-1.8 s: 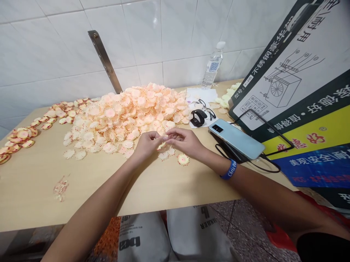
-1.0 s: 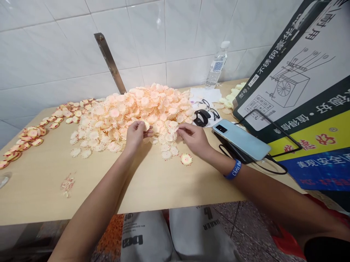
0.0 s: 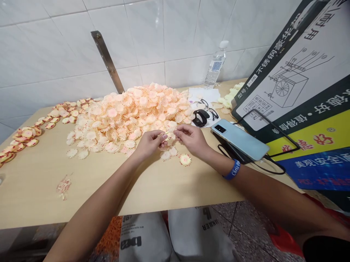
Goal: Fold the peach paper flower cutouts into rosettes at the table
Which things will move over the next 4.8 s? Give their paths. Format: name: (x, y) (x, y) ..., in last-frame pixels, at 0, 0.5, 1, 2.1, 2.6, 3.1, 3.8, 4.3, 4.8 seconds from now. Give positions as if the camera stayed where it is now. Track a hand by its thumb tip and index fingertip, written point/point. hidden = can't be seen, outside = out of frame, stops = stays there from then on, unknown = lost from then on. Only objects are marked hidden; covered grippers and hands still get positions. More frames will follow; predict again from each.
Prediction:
pink-edged stack of paper flower cutouts: (185, 159) (185, 159) (185, 159) (185, 159) (185, 159) (185, 159) (184, 161) (172, 139) (167, 140)
thin bunch of peach paper flower cutouts: (170, 136) (160, 131) (169, 136) (167, 138) (169, 136) (169, 138) hidden hidden hidden
left hand: (171, 135)/(167, 144) (159, 126)/(150, 138) (169, 133)/(160, 144) (172, 136)/(161, 144) (169, 135)/(163, 142) (148, 124)/(146, 120) (172, 157)/(174, 136) (172, 139)/(172, 139) (168, 135)/(164, 146)
right hand: (173, 132)/(175, 136) (174, 130)/(172, 118) (171, 137)/(175, 139) (168, 139)/(168, 137) (173, 135)/(174, 134) (174, 133)/(172, 123) (186, 161)/(190, 158) (173, 136)/(175, 140) (166, 144)/(171, 146)

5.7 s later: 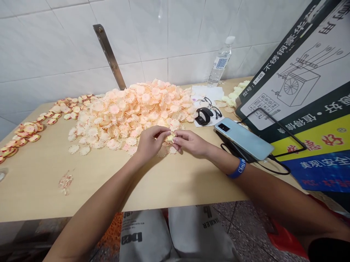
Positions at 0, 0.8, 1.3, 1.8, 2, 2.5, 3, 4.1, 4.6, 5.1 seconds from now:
left hand: (169, 132)/(171, 135) (169, 133)/(171, 134) (171, 134)/(169, 137) (154, 123)/(155, 116) (173, 136)/(170, 135) (166, 129)/(164, 141) (143, 114)/(145, 112) (168, 131)/(164, 143) (166, 134)/(174, 131) (170, 133)/(169, 131)

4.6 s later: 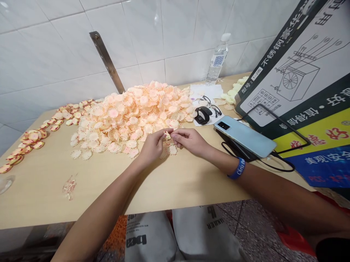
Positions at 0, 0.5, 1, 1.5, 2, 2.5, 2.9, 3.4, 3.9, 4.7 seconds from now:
pink-edged stack of paper flower cutouts: (168, 135) (171, 136) (172, 139) (169, 136) (176, 134) (169, 135) (178, 132) (176, 133) (177, 134) (180, 129)
left hand: (166, 135)/(174, 132) (169, 135)/(168, 132) (161, 130)/(163, 133) (167, 131)/(166, 134) (178, 141)/(178, 135) (168, 132)/(167, 138) (154, 124)/(153, 130) (162, 128)/(161, 132) (172, 135)/(161, 140) (164, 130)/(162, 136)
right hand: (171, 136)/(171, 142) (171, 137)/(173, 140) (172, 134)/(174, 141) (171, 135)/(175, 145) (173, 135)/(179, 140) (171, 135)/(182, 144) (180, 130)/(192, 138) (175, 131)/(170, 134) (170, 138)/(171, 136) (178, 127)/(180, 131)

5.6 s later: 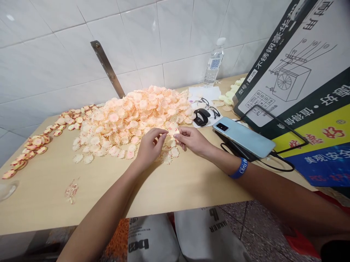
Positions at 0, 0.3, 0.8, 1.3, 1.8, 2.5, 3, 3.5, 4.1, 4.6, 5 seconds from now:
pink-edged stack of paper flower cutouts: (174, 135) (175, 138) (174, 140) (174, 139) (176, 139) (176, 136) (173, 139) (170, 141) (174, 136) (169, 137) (167, 136)
left hand: (166, 135)/(170, 135) (174, 141)/(175, 141) (174, 141)/(173, 147) (155, 130)/(154, 135) (155, 129)/(153, 129) (173, 140)/(177, 138) (173, 138)/(174, 142) (170, 141)/(164, 143) (169, 138)/(174, 138) (168, 136)/(166, 136) (171, 136)/(165, 142)
right hand: (171, 135)/(180, 140) (171, 137)/(180, 144) (171, 140)/(181, 145) (172, 137)/(186, 142) (172, 138)/(176, 139) (170, 136)/(177, 143) (171, 136)/(174, 137) (170, 138)/(171, 144) (172, 137)/(173, 141) (170, 138)/(168, 141) (171, 138)/(172, 142)

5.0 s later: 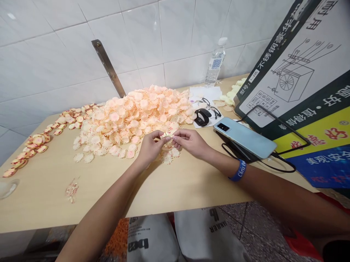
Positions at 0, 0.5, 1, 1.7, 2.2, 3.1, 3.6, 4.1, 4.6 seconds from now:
pink-edged stack of paper flower cutouts: (167, 136) (169, 139) (176, 133) (168, 129) (171, 136) (172, 135) (172, 131) (180, 128) (170, 137)
left hand: (171, 136)/(166, 141) (174, 137)/(167, 146) (175, 136)/(175, 141) (166, 132)/(166, 136) (173, 137)/(169, 139) (173, 137)/(173, 138) (173, 135)/(170, 139) (154, 125)/(154, 120) (169, 137)/(170, 136)
right hand: (171, 137)/(173, 141) (171, 140)/(171, 142) (178, 128)/(181, 130) (175, 129)/(172, 129) (171, 137)/(175, 141) (173, 134)/(174, 137) (175, 128)/(178, 133) (179, 126)/(182, 132) (170, 139)/(171, 143)

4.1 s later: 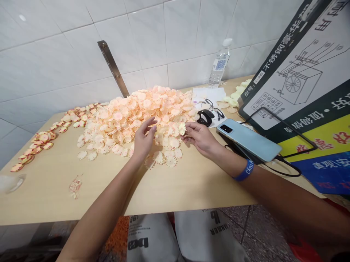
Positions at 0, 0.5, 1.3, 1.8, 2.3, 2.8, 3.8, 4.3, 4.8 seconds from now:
pink-edged stack of paper flower cutouts: (182, 129) (172, 138) (176, 137) (173, 134) (176, 134) (168, 134) (169, 137) (171, 138) (172, 139)
left hand: (157, 125)/(156, 120) (171, 137)/(172, 136) (178, 141)/(174, 138) (171, 136)/(170, 139) (146, 120)/(144, 123) (163, 132)/(158, 131) (172, 137)/(167, 138) (176, 136)/(169, 146) (179, 141)/(169, 146)
right hand: (181, 127)/(184, 132) (172, 139)/(173, 143) (174, 135)/(182, 143) (172, 137)/(181, 143) (175, 133)/(177, 137) (177, 134)/(174, 121) (173, 138)/(172, 137) (172, 139)/(172, 140) (172, 141)/(173, 144)

